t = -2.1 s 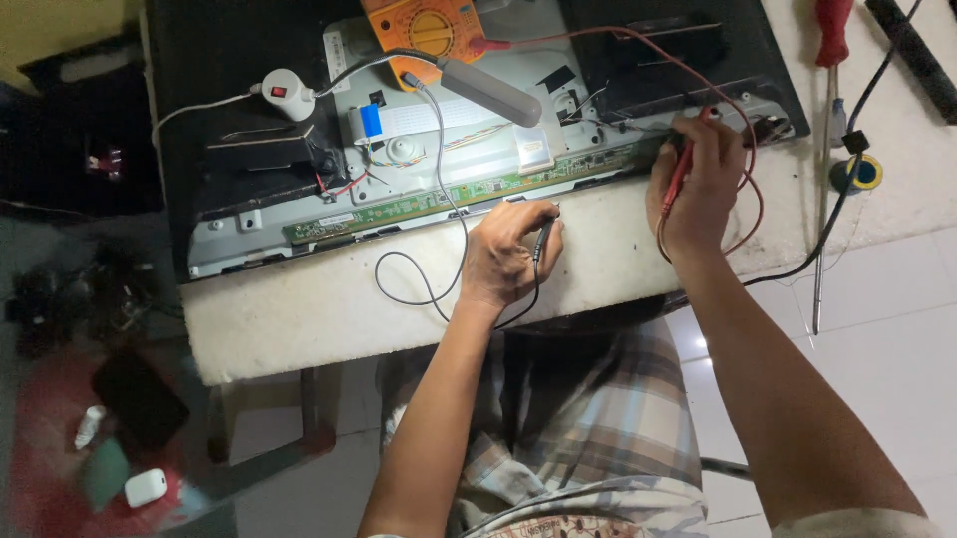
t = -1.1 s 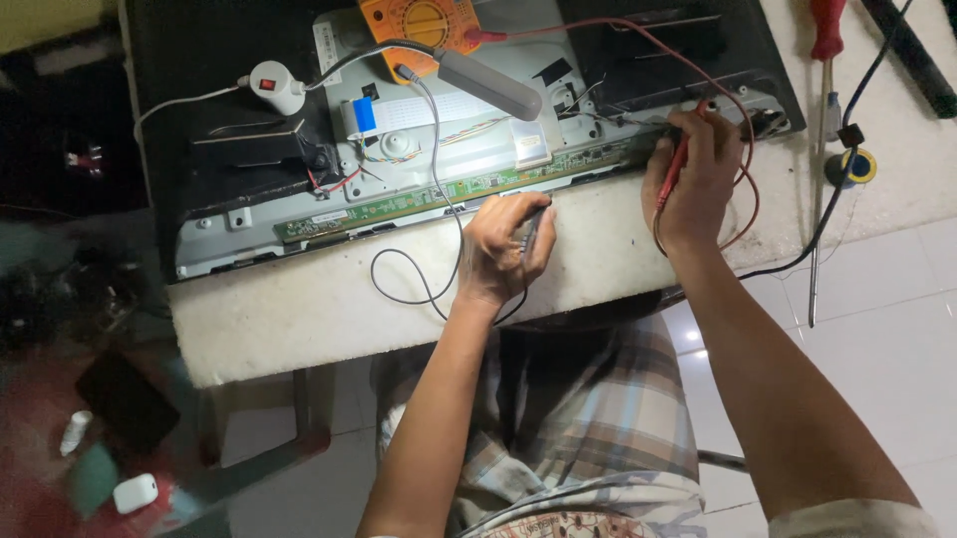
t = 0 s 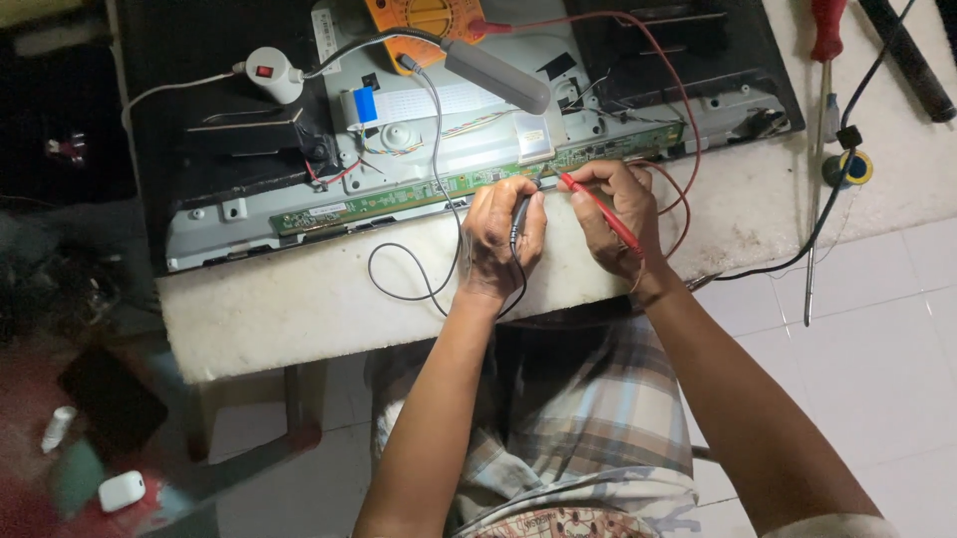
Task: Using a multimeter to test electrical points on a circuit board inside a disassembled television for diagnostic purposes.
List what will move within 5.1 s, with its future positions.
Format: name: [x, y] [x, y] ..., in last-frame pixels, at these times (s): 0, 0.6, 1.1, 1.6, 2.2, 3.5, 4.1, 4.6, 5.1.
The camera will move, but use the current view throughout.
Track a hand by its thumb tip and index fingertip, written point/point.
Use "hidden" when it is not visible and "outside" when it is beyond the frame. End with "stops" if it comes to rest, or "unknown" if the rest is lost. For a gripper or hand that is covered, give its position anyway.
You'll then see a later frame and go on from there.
black multimeter probe: [519, 218] [519, 217] [518, 218] [518, 217] [517, 216] [518, 217] [518, 218] [519, 216] [532, 238]
left hand: [536, 194]/[532, 194] [535, 193]/[532, 195] [536, 192]/[532, 194] [534, 192]/[531, 196] [536, 192]/[531, 196] [535, 191]/[532, 195] [536, 192]/[533, 195] [536, 193]/[533, 194] [553, 227]/[544, 230]
right hand: [574, 193]/[573, 180] [573, 193]/[571, 180] [574, 195]/[573, 185] [575, 195]/[572, 185] [574, 195]/[573, 184] [572, 195]/[570, 185] [573, 194]/[571, 186] [578, 196]/[576, 188] [580, 200]/[585, 194]

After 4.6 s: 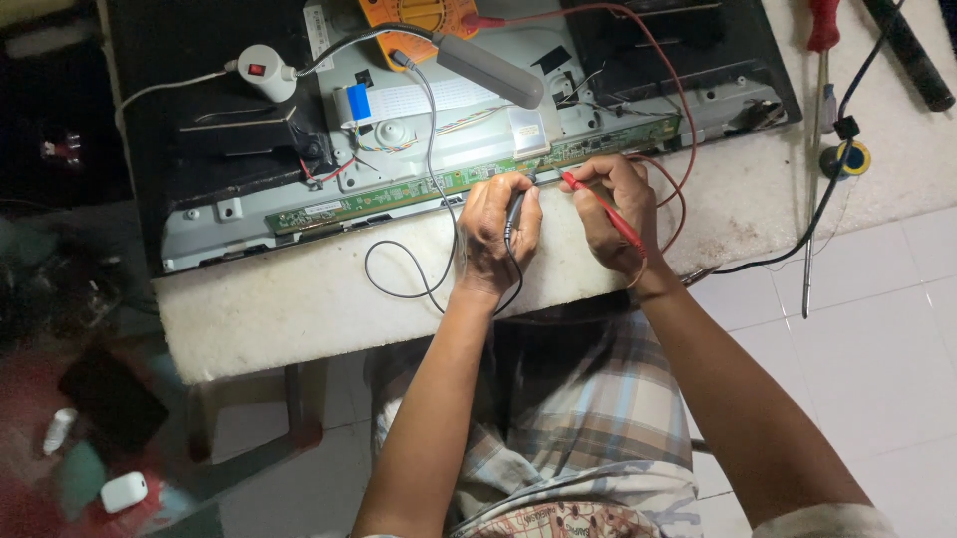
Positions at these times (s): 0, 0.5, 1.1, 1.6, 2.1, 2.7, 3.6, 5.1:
black multimeter probe: [514, 212] [528, 233] [519, 210] [519, 211] [518, 210] [518, 210] [519, 208] [513, 214]
left hand: [532, 188]/[528, 190] [550, 223]/[540, 226] [540, 189]/[536, 181] [540, 187]/[537, 180] [539, 187]/[536, 182] [539, 186]/[538, 178] [539, 185]/[538, 176] [535, 192]/[527, 192]

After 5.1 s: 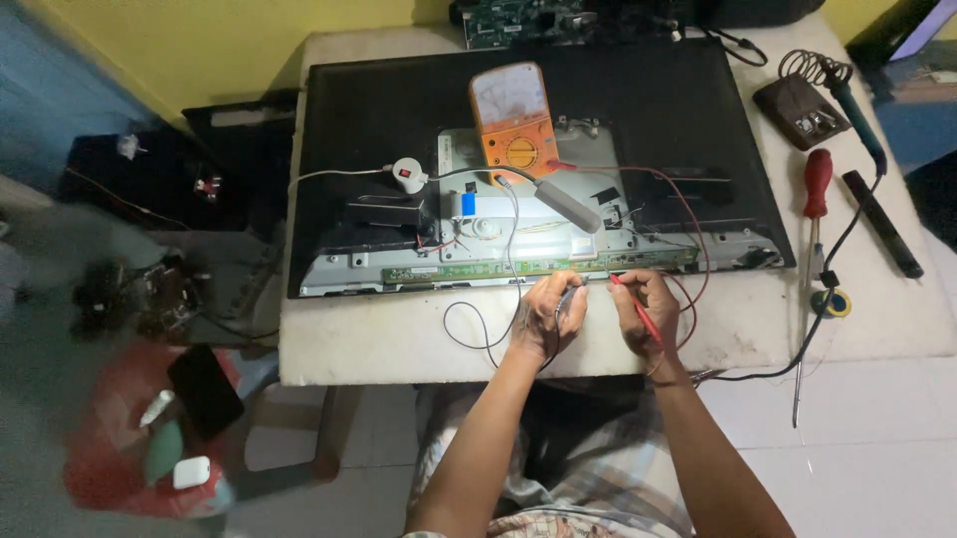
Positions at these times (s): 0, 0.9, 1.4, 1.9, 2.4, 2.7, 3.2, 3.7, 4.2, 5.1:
red multimeter probe: [639, 308] [637, 310] [637, 309] [637, 310] [637, 309] [638, 310] [638, 310] [637, 310] [637, 308] [657, 303]
right hand: [619, 285]/[623, 282] [616, 288]/[624, 284] [616, 288]/[624, 284] [617, 288]/[624, 285] [616, 287]/[623, 283] [616, 286]/[624, 283] [615, 287]/[623, 283] [616, 287]/[625, 283] [616, 286]/[626, 282] [636, 275]/[637, 266]

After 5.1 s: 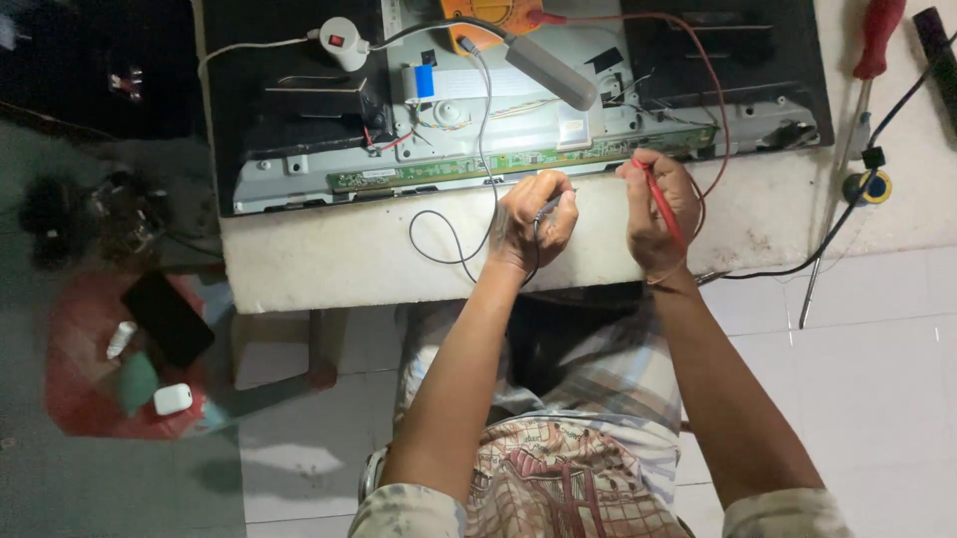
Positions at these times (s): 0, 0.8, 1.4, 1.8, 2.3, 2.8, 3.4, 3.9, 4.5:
red multimeter probe: [659, 202] [684, 200] [641, 184] [639, 181] [639, 179] [635, 185] [633, 185] [640, 189] [641, 183]
left hand: [572, 192]/[568, 196] [574, 181]/[570, 196] [560, 174]/[554, 139] [557, 181]/[552, 143] [562, 177]/[559, 141] stops
right hand: [635, 168]/[636, 156] [655, 151]/[659, 141] [617, 154]/[640, 125] [622, 156]/[646, 120] [618, 159]/[641, 124] [618, 158]/[643, 122] [616, 158]/[642, 123] [616, 160]/[646, 130] [606, 160]/[653, 130]

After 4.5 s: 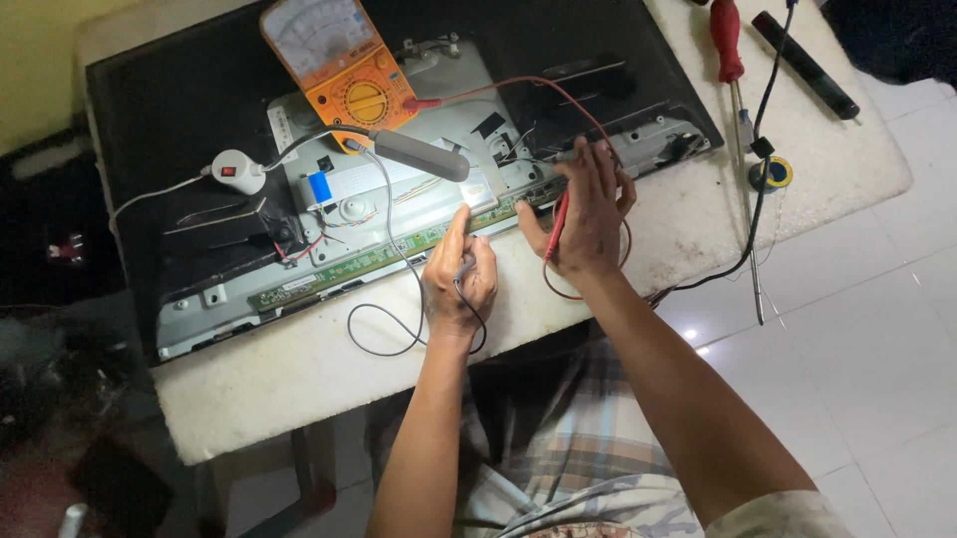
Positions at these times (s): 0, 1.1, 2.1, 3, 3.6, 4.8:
red multimeter probe: [559, 223] [561, 227] [565, 222] [557, 248] stops
black multimeter probe: [464, 271] [466, 271] [480, 254] [522, 226] [527, 234] [530, 232]
left hand: [481, 237]/[468, 206] [481, 238]/[470, 206] [500, 237]/[473, 212] [517, 243]/[508, 225] [488, 242]/[466, 211] [463, 243]/[446, 221]
right hand: [520, 209]/[553, 172] [516, 211]/[548, 175] [530, 209]/[550, 177] [528, 217]/[532, 199] stops

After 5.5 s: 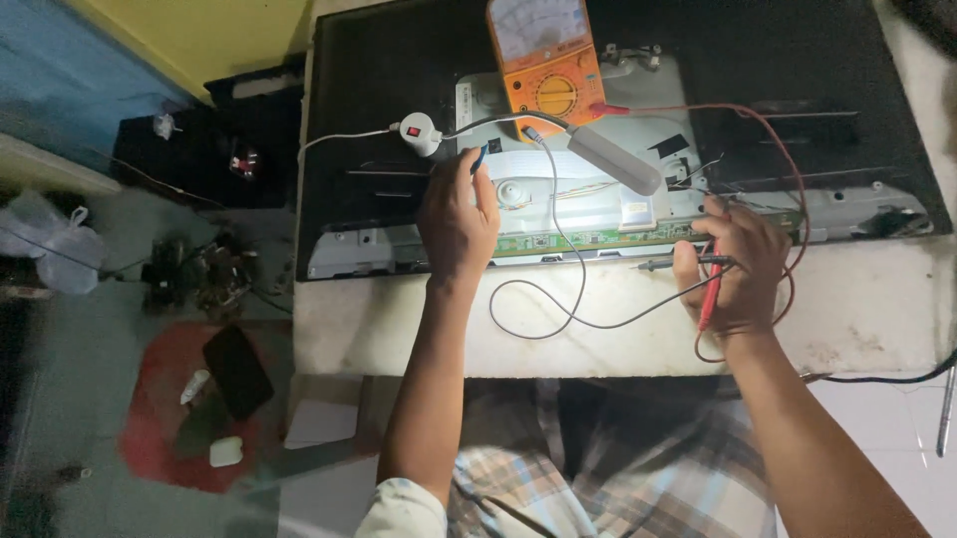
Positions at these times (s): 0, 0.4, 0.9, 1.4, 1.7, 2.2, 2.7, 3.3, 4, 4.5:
white ribbon cable with blue tab: [558, 166] [555, 166] [559, 170] [564, 152] [584, 176] [575, 174] [575, 175] [577, 178] [591, 187] [577, 177]
left hand: [478, 166]/[476, 151] [484, 177]/[479, 157] [505, 210]/[483, 205] [511, 181]/[516, 168] [558, 177]/[570, 166] [543, 185]/[540, 154] [544, 186]/[533, 157] [546, 191]/[523, 162] [561, 187]/[548, 166] [545, 187]/[533, 174]

